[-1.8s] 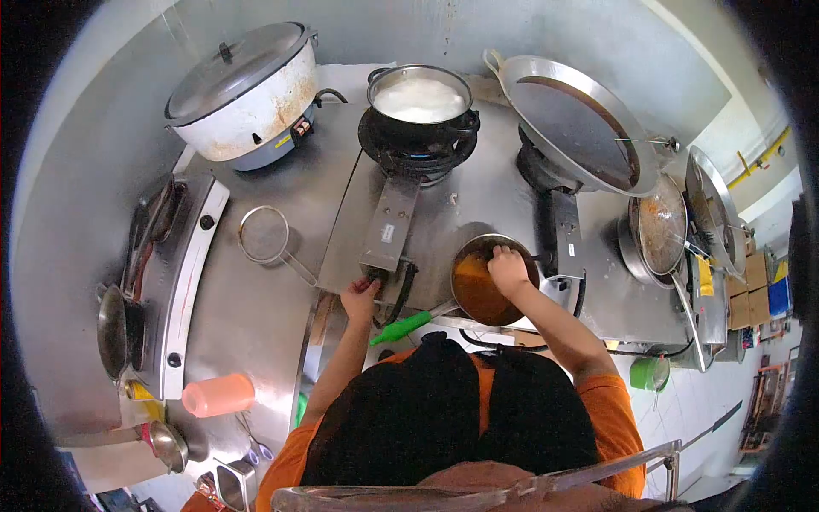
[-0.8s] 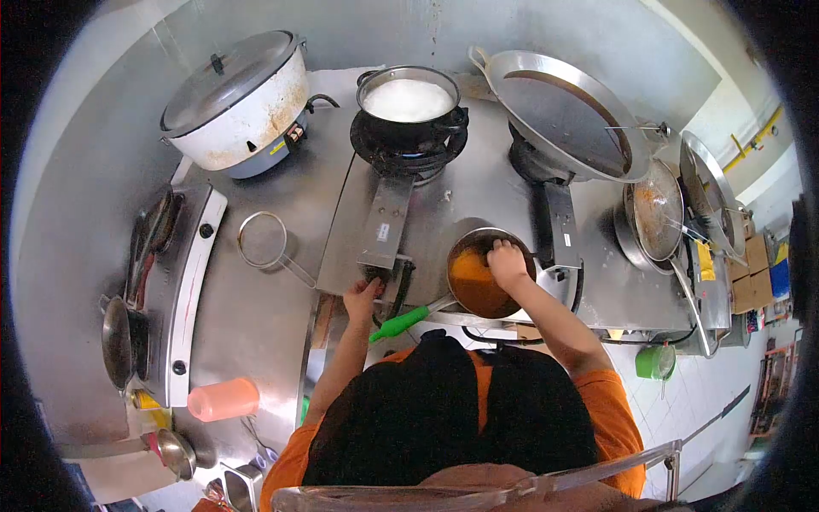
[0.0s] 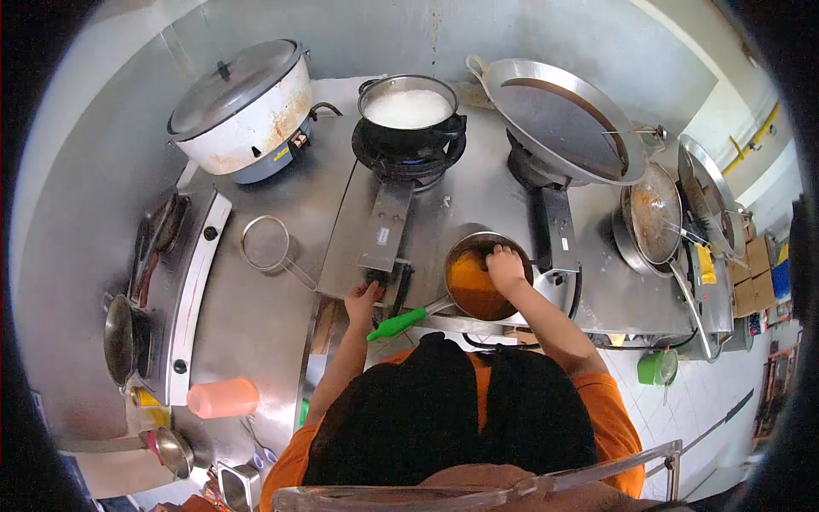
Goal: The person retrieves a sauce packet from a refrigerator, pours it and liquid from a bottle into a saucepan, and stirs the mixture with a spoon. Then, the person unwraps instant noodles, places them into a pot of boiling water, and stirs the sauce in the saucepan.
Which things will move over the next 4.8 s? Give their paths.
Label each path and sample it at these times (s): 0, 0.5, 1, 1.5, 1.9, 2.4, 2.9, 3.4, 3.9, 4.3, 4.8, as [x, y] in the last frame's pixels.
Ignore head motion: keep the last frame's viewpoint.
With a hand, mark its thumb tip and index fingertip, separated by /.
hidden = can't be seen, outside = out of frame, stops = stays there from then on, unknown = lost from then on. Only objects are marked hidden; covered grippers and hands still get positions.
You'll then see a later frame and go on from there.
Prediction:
metal spoon: [489, 262] [488, 268] [484, 267] [483, 265] [485, 265] [517, 258] stops
left hand: [375, 283]/[374, 285] [372, 282]/[374, 285] [372, 282]/[373, 285] [371, 281]/[374, 283] [368, 286]/[373, 290] [400, 322]/[408, 314] [447, 336]/[452, 322] [371, 275]/[374, 280] [374, 281]/[374, 288] [373, 282]/[374, 290] [356, 321]/[361, 326]
right hand: [495, 263]/[495, 262] [499, 270]/[494, 266] [497, 271]/[492, 267] [496, 270]/[493, 266] [494, 268]/[495, 260] [452, 338]/[443, 333] [454, 358]/[446, 355] [476, 377]/[466, 370] [469, 368]/[461, 362] [471, 365]/[461, 359] [425, 379]/[410, 378]

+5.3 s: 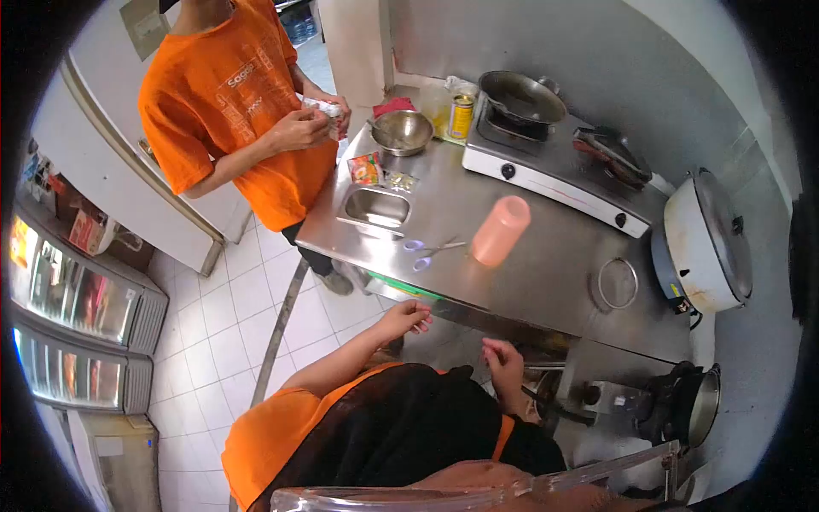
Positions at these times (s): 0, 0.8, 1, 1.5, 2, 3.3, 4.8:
rectangular steel container: [377, 207] [406, 211] [420, 208] stops
orange and white noodle packet: [365, 168] [365, 168] [364, 165] [360, 199] [377, 228] [499, 309] [594, 323]
dry instant noodle block: hidden hidden hidden [354, 190] [370, 219] hidden [646, 336]
left hand: [427, 314]/[429, 312] [360, 198]/[360, 197] [362, 173]/[356, 165] [342, 181]/[341, 182] [355, 223]/[347, 216] [482, 324]/[519, 279] [598, 360]/[597, 305]
right hand: [488, 350]/[487, 342] [427, 225]/[441, 222] [448, 222]/[461, 221] [381, 213]/[378, 206] [395, 214]/[385, 208] [497, 349]/[520, 329] [659, 336]/[671, 318]

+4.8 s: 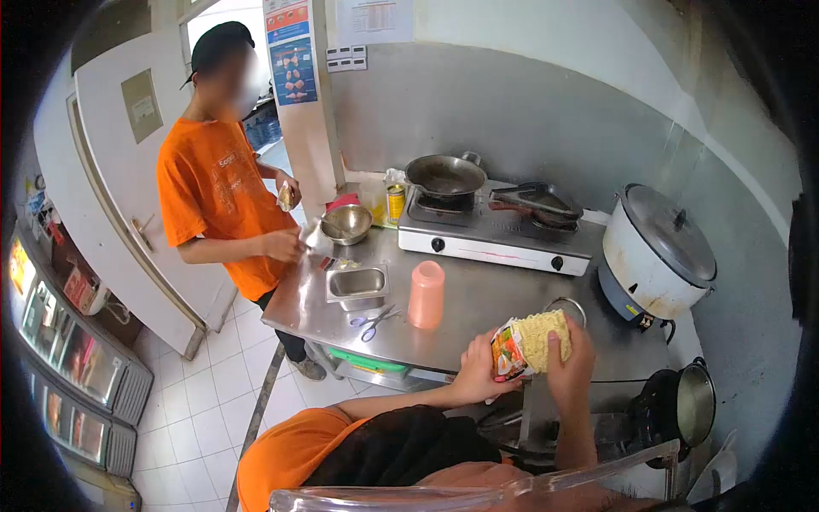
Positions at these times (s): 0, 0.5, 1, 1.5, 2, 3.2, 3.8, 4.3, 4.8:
orange and white noodle packet: [512, 351] [462, 334] [511, 303] [718, 381] [725, 378] [731, 385] [514, 345] [431, 336] [366, 340]
dry instant noodle block: [543, 339] [574, 347] [613, 392] outside outside outside [619, 507] [524, 400] [341, 313]
left hand: [516, 380]/[497, 329] [473, 367]/[462, 310] [515, 331]/[501, 283] [708, 366]/[726, 356] [723, 386]/[734, 388] [717, 390]/[734, 358] [504, 366]/[499, 323] [422, 345]/[429, 314] [302, 296]/[339, 298]
right hand: [557, 336]/[569, 316] [589, 350]/[575, 346] [633, 395]/[621, 383] outside outside outside outside/[606, 511] [543, 419]/[535, 403] [354, 305]/[358, 298]

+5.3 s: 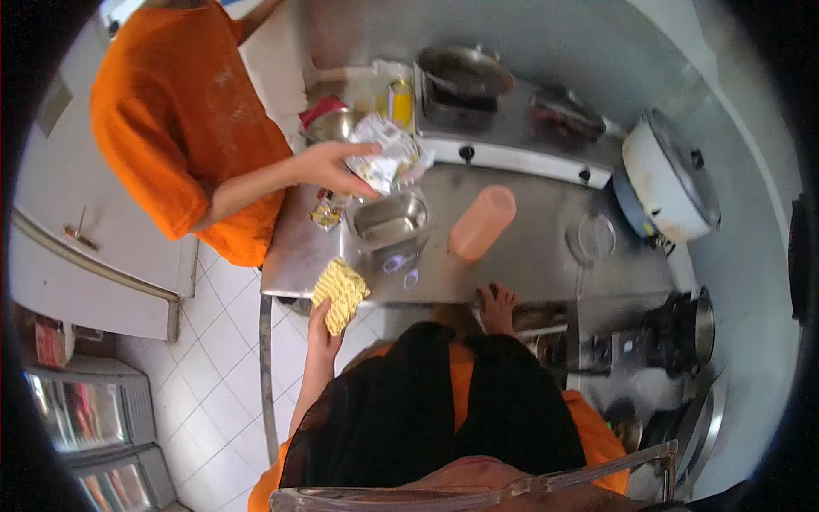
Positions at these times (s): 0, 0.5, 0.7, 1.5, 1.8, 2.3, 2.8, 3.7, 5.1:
orange and white noodle packet: hidden hidden hidden hidden hidden [438, 291] [449, 352] [402, 173] [402, 173]
dry instant noodle block: [339, 294] [349, 288] [348, 298] [352, 377] [397, 398] [358, 394] [371, 413] [369, 324] [415, 299]
white printed noodle packet: [388, 154] [388, 154] [386, 155] [477, 303] [416, 396] [372, 394] [393, 402] [399, 288] [454, 272]
dry instant noodle block: hidden hidden hidden [495, 305] [416, 395] [372, 393] [392, 401] hidden hidden
left hand: [327, 300]/[333, 286] [337, 294]/[343, 278] [332, 302]/[341, 283] [364, 343]/[374, 349] [401, 377]/[419, 379] [359, 383]/[374, 380] [368, 392]/[386, 384] [347, 318]/[363, 277] [395, 306]/[410, 280]
right hand: [481, 299]/[485, 288] [454, 225]/[454, 213] [410, 165]/[406, 161] [507, 295]/[500, 289] [457, 374]/[444, 366] [444, 293]/[445, 288] [457, 372]/[459, 367] [452, 282]/[449, 265] [490, 292]/[498, 281]

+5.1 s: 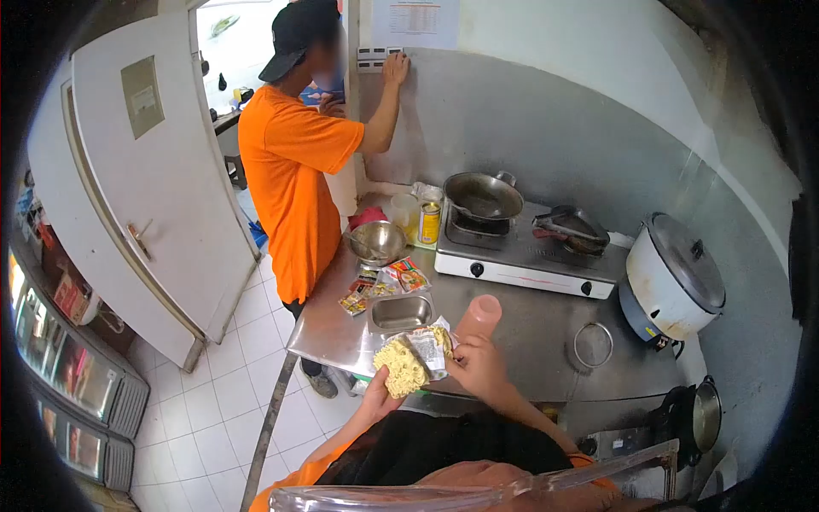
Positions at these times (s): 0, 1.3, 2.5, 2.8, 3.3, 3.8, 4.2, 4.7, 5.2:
dry instant noodle block: [401, 367] [389, 369] [377, 380] [375, 375] [386, 380] [397, 387] [399, 378] [390, 362] [389, 370]
white printed noodle packet: [430, 348] [420, 350] [404, 357] [405, 355] [414, 361] [414, 360] [415, 346] [415, 324] [410, 331]
left hand: [383, 367]/[401, 354] [368, 368]/[393, 355] [357, 382]/[377, 363] [357, 378]/[378, 359] [365, 380]/[385, 366] [381, 387]/[389, 371] [381, 379]/[396, 365] [367, 354]/[394, 345] [429, 376]/[430, 352]
right hand: [451, 362]/[459, 356] [440, 381]/[443, 372] [437, 384]/[434, 376] [430, 385]/[431, 377] [442, 369]/[437, 355] [435, 371]/[436, 361] [437, 363]/[440, 345] [435, 364]/[441, 349] [433, 368]/[442, 360]

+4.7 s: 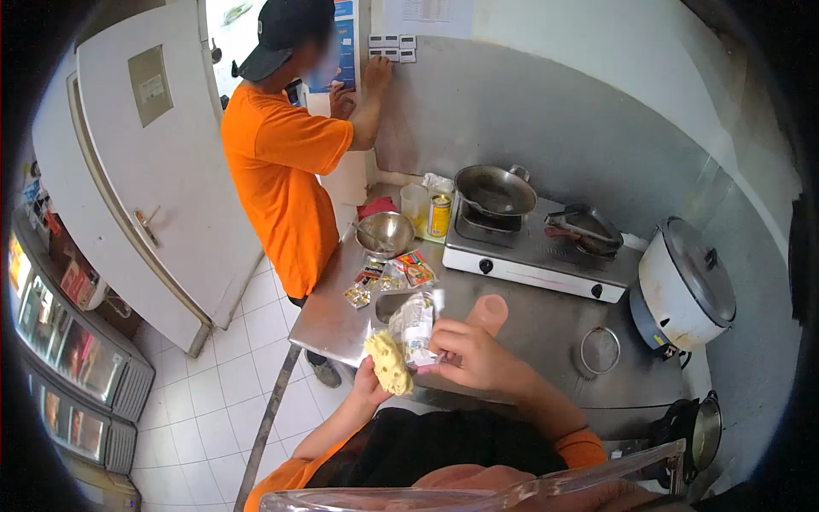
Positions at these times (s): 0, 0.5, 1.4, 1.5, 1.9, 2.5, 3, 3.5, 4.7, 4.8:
dry instant noodle block: [388, 362] [386, 370] [400, 399] [401, 402] [424, 419] [425, 433] [441, 423] [528, 445] [679, 404] [690, 401]
white printed noodle packet: [415, 326] [408, 335] [433, 370] [435, 371] [443, 382] [454, 397] [463, 379] [566, 418] [702, 405] [711, 403]
dry instant noodle block: hidden [412, 329] hidden hidden hidden [452, 395] [462, 377] [563, 418] [704, 440] [704, 448]
left hand: [365, 353]/[393, 345] [427, 380]/[430, 353] [383, 398]/[400, 391] [387, 401]/[399, 389] [411, 432]/[429, 413] [413, 441]/[434, 429] [418, 422]/[446, 410] [510, 434]/[547, 427] [679, 395]/[683, 400] [690, 391]/[692, 395]
right hand: [431, 371]/[439, 356] [426, 379]/[437, 371] [449, 398]/[445, 387] [455, 399]/[452, 389] [458, 410]/[457, 400] [473, 411]/[476, 408] [472, 388]/[479, 379] [565, 433]/[584, 415] [719, 435]/[716, 443] [730, 428]/[725, 438]

